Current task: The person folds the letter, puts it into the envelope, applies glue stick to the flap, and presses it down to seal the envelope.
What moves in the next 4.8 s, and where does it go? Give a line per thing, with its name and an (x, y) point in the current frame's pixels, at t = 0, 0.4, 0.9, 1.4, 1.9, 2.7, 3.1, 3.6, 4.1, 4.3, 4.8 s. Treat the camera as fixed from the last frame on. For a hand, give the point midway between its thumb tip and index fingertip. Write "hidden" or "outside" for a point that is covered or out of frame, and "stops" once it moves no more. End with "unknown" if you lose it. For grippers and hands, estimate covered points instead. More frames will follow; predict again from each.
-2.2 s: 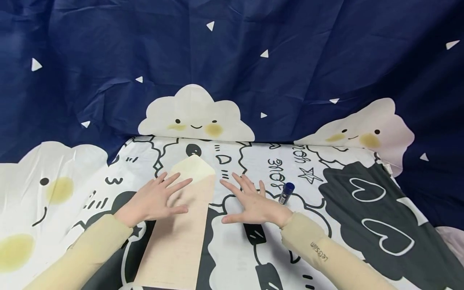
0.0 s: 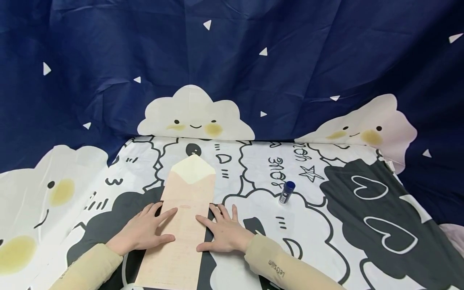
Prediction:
peach and cream letter paper: (177, 243) (177, 243) (179, 240) (191, 232) (216, 214) (238, 192) (240, 187) (241, 185) (242, 180) (242, 180) (240, 188)
left hand: (181, 222) (179, 222) (176, 220) (186, 213) (208, 192) (227, 171) (228, 170) (227, 174) (225, 173) (225, 174) (218, 182)
right hand: (201, 229) (203, 226) (206, 223) (217, 216) (244, 197) (267, 180) (267, 179) (269, 177) (269, 177) (269, 178) (276, 187)

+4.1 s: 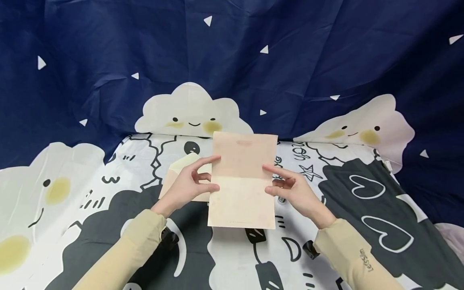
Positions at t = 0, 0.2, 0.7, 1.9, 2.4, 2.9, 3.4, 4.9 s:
peach and cream letter paper: (243, 180) (243, 180) (241, 188) (237, 193) (238, 189) (237, 190) (237, 211) (239, 176)
left hand: (226, 172) (225, 174) (218, 181) (223, 178) (223, 178) (224, 177) (236, 183) (234, 172)
right hand: (269, 177) (270, 178) (277, 187) (267, 185) (266, 178) (265, 181) (252, 204) (254, 178)

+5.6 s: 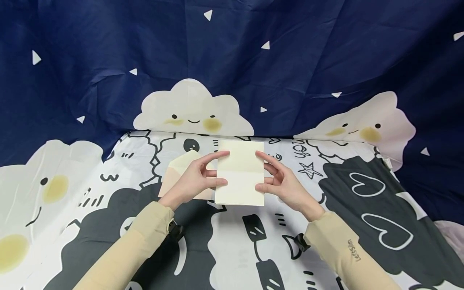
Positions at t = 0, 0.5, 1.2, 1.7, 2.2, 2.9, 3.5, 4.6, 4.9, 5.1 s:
peach and cream letter paper: (240, 173) (238, 172) (240, 178) (240, 184) (239, 180) (237, 182) (240, 193) (234, 191) stops
left hand: (234, 168) (232, 166) (230, 170) (228, 175) (231, 176) (232, 176) (238, 172) (228, 173) stops
right hand: (262, 170) (264, 165) (262, 175) (267, 174) (257, 180) (254, 178) (240, 183) (248, 184) (252, 183) (253, 182)

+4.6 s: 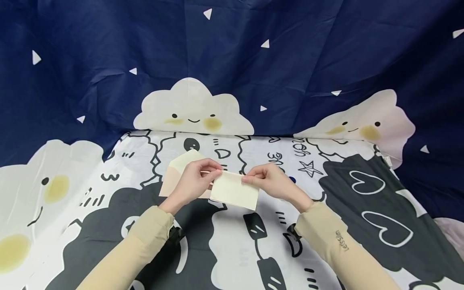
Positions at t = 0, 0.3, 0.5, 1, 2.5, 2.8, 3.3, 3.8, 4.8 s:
peach and cream letter paper: (235, 189) (232, 189) (233, 188) (237, 180) (250, 190) (250, 191) (254, 191) (257, 192) (261, 192)
pink envelope with cream flap: (183, 173) (183, 173) (183, 173) (183, 173) (183, 173) (183, 173) (193, 177) (194, 179) (217, 191)
left hand: (228, 172) (226, 171) (226, 171) (231, 166) (209, 168) (190, 172) (188, 183) (190, 183) (209, 190)
right hand: (249, 183) (253, 182) (254, 181) (257, 176) (253, 190) (253, 190) (257, 190) (260, 191) (264, 191)

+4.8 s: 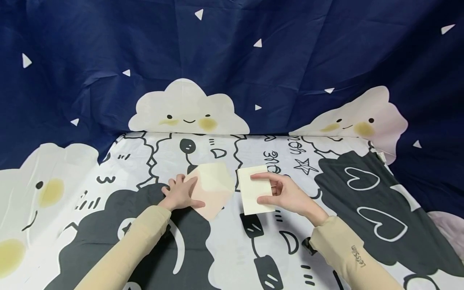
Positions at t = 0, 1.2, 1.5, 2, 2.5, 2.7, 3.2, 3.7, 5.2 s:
peach and cream letter paper: (256, 190) (257, 191) (258, 190) (256, 191) (257, 190) (257, 189) (258, 187) (260, 185) (263, 161)
pink envelope with cream flap: (210, 189) (215, 200) (216, 199) (214, 199) (215, 199) (216, 196) (219, 187) (221, 179) (226, 173)
left hand: (205, 190) (209, 201) (207, 198) (205, 197) (207, 195) (208, 193) (212, 179) (212, 171) (217, 165)
right hand: (259, 189) (261, 190) (261, 191) (260, 190) (260, 190) (260, 189) (261, 187) (264, 184) (268, 161)

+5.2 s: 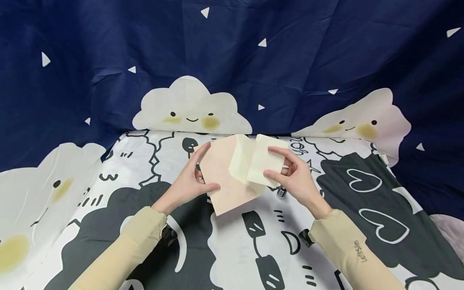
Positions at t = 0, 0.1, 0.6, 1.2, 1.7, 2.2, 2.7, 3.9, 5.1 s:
right hand: (272, 161) (271, 160) (271, 155) (268, 154) (267, 156) (265, 159) (261, 160) stops

